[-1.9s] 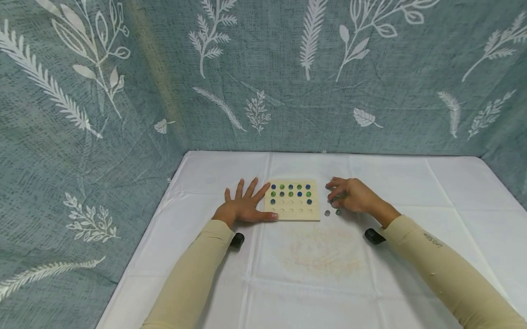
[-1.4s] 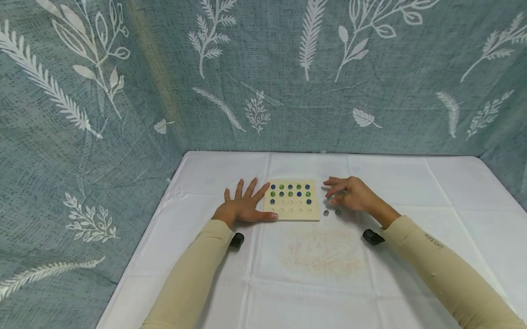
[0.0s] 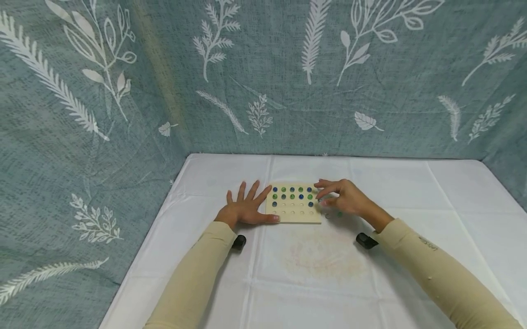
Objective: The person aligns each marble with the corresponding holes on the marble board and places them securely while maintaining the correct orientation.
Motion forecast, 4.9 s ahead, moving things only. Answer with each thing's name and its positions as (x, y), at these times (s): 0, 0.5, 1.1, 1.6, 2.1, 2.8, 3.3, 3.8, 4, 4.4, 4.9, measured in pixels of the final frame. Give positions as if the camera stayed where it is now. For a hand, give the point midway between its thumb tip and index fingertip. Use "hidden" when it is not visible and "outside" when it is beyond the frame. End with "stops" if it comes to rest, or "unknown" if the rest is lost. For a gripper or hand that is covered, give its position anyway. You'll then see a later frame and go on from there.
dark blue-green glass marble: (322, 202) (318, 202) (310, 204) (301, 207) (294, 210) stops
right hand: (307, 199) (303, 201) (297, 203) (289, 206) (283, 209) (280, 212) (280, 213) (283, 208) (289, 203) (304, 202) (319, 204)

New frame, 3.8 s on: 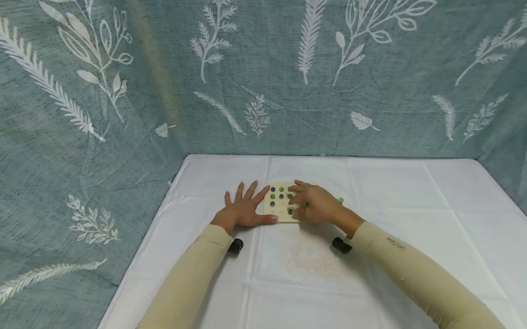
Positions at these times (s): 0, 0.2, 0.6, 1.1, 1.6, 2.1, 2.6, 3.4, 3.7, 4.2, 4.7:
dark green glass marble: (337, 214) (337, 214) (337, 214) (337, 214) (337, 214) (336, 213) (335, 213) (333, 210) (332, 210) (329, 208) (328, 208)
right hand: (280, 209) (286, 203) (302, 201) (317, 204) (325, 212) (323, 214) (322, 212) (319, 210) (318, 209) stops

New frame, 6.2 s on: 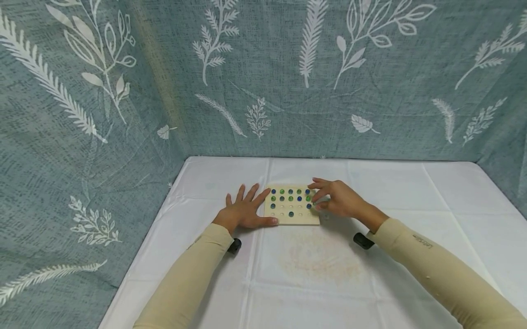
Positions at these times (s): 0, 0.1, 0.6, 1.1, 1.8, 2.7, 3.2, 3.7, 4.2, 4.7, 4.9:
dark green glass marble: (315, 205) (314, 205) (310, 203) (309, 201) (302, 200) (298, 198) (294, 198) (287, 203) (282, 205) stops
right hand: (302, 204) (301, 204) (297, 203) (296, 200) (288, 199) (286, 197) (281, 199) (274, 201) (271, 206) (269, 207) (271, 202)

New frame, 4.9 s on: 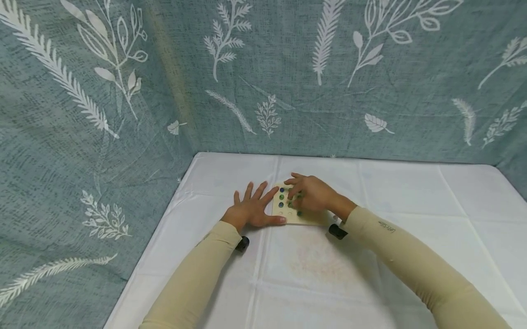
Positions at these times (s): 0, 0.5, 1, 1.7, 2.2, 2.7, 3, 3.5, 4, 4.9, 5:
green glass marble: hidden hidden hidden (340, 200) (340, 202) (339, 201) (340, 199) (338, 197) (336, 197) (326, 196) (325, 196)
right hand: (279, 201) (297, 193) (314, 191) (326, 198) (326, 201) (324, 199) (326, 197) (324, 196) (322, 195) (312, 195) (312, 195)

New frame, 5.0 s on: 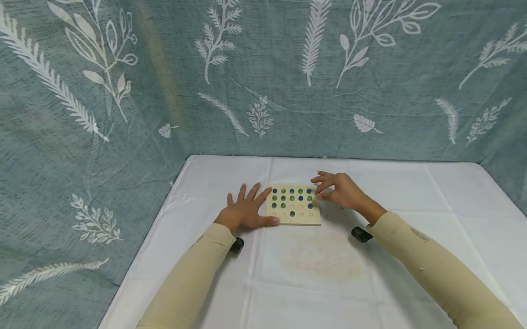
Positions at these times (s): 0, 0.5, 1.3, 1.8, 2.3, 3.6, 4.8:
green glass marble: (317, 196) (315, 195) (308, 197) (305, 199) (301, 203) stops
right hand: (304, 195) (302, 194) (294, 197) (292, 199) (289, 201) (287, 204) (303, 198)

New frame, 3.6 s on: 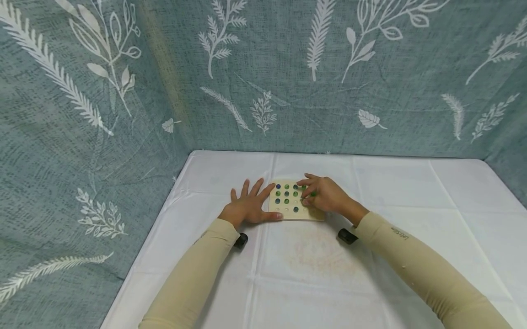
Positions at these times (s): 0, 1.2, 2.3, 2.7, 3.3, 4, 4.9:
right hand: (290, 200) (306, 194) (334, 194) (335, 194) (332, 197) (331, 197) (330, 192)

